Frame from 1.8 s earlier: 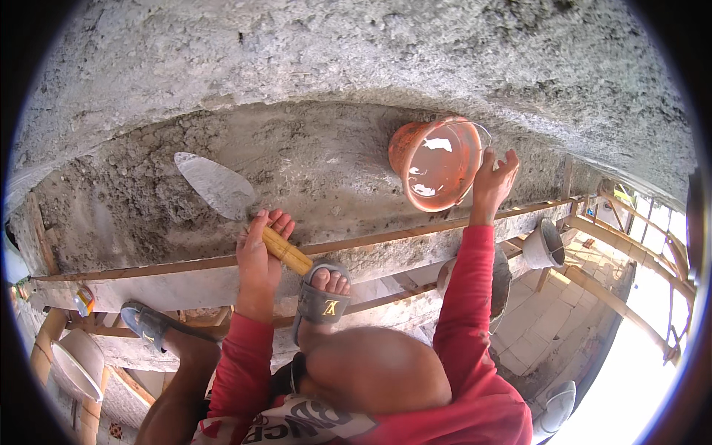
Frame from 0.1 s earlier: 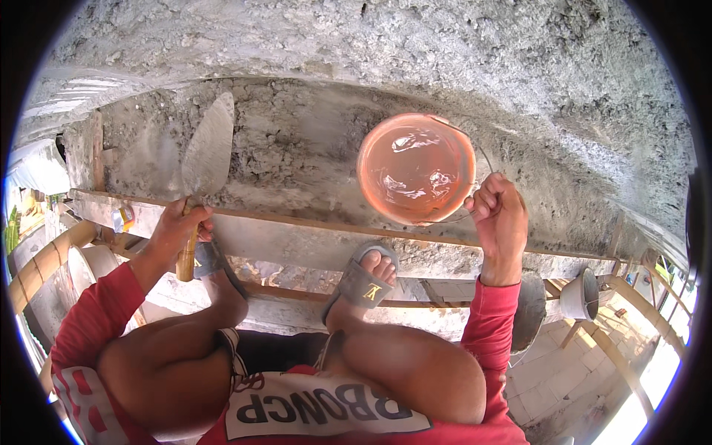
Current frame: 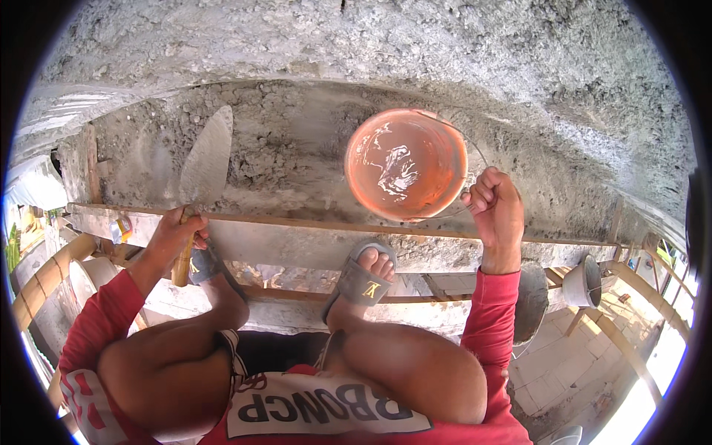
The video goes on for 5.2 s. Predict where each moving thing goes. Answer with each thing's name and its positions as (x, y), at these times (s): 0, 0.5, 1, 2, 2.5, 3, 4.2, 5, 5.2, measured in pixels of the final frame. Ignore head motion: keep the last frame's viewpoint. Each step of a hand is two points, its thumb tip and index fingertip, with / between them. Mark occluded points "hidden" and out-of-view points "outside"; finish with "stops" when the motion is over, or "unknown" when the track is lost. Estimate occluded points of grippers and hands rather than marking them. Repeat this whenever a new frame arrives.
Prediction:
metal trowel with wooden handle: (200, 187) (201, 177) (173, 183) (174, 178) (182, 162) (201, 135) (341, 155) (279, 133) (258, 121)
left hand: (204, 217)/(202, 218) (195, 213)/(193, 214) (183, 182)/(190, 193) (181, 176)/(189, 185) (195, 159)/(201, 166) (206, 125)/(218, 136) (195, 135)/(212, 140) (154, 155)/(166, 150) (135, 163)/(143, 157)
right hand: (494, 173)/(489, 182) (428, 183)/(426, 180) (350, 101)/(329, 104) (323, 75)/(313, 73) (426, 126)/(415, 134) (388, 113)/(380, 111) (342, 198)/(360, 187) (281, 149)/(288, 129) (273, 148)/(280, 127)

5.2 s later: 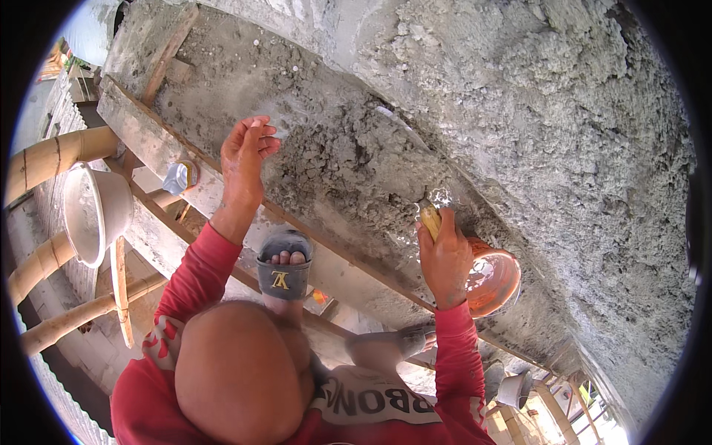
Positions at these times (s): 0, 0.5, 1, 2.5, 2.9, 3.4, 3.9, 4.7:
metal trowel with wooden handle: (421, 194) (407, 186) (408, 274) (425, 270) (420, 252) (431, 230) (399, 178) (401, 211)
left hand: (256, 120)/(266, 118) (241, 123)/(250, 119) (420, 213)/(418, 206) (425, 184)/(417, 181) (320, 200)/(328, 191) (264, 183)/(285, 172) (269, 170)/(289, 161) (269, 184)/(288, 174)
right hand: (421, 228)/(438, 217) (423, 247)/(430, 232) (411, 285)/(423, 281) (439, 279)/(443, 268) (434, 255)/(441, 245) (441, 237)/(456, 233) (424, 202)/(436, 203) (413, 226)/(421, 219)

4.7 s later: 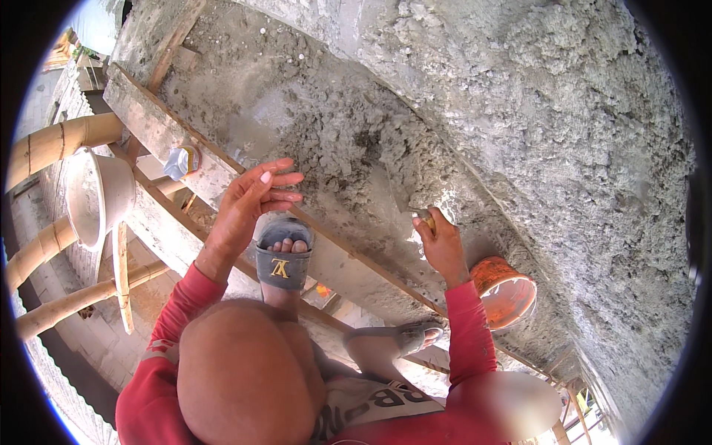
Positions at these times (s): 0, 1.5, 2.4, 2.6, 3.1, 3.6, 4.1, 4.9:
metal trowel with wooden handle: (405, 204) (431, 273) (406, 189) (463, 243) (415, 192) (408, 186) (422, 166) (396, 146)
left hand: (268, 170)/(289, 161) (240, 156)/(265, 146) (268, 143)/(291, 137) (265, 148)/(288, 143) (280, 150)/(303, 145) (268, 140)/(291, 135) (253, 137)/(278, 130) (250, 135)/(275, 128)
right hand: (417, 220)/(425, 213) (433, 288)/(442, 275) (415, 244)/(428, 232) (444, 272)/(453, 271) (413, 206)/(426, 202) (419, 213)/(427, 198) (437, 221)/(447, 211) (408, 213)/(423, 205)

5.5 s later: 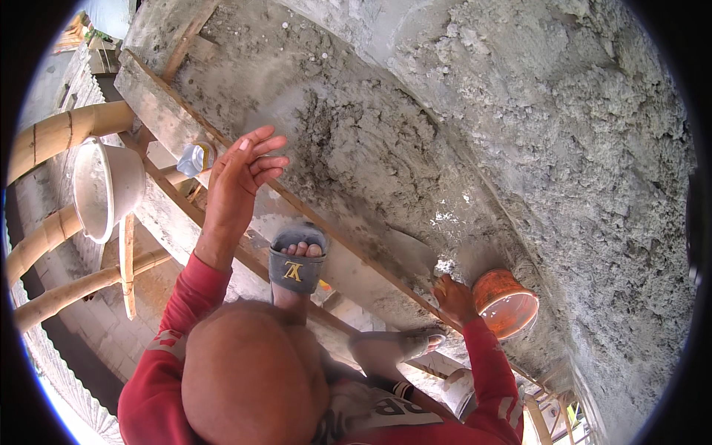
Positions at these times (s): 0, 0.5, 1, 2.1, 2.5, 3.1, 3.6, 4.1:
metal trowel with wooden handle: (421, 260) (406, 219) (427, 233) (395, 252) (365, 205) (426, 192) (396, 182) (332, 197)
left hand: (245, 141)/(270, 131) (245, 148)/(273, 137) (252, 136)/(283, 125) (223, 142)/(255, 124) (208, 145)/(241, 127) (236, 124)/(273, 109) (230, 125)/(266, 108) (172, 139)/(202, 114)
right hand: (431, 284)/(440, 273) (424, 221)/(406, 235) (443, 276)/(455, 274) (397, 257)/(406, 251) (369, 200)/(361, 213) (435, 231)/(450, 230) (411, 226)/(429, 224) (340, 212)/(347, 200)

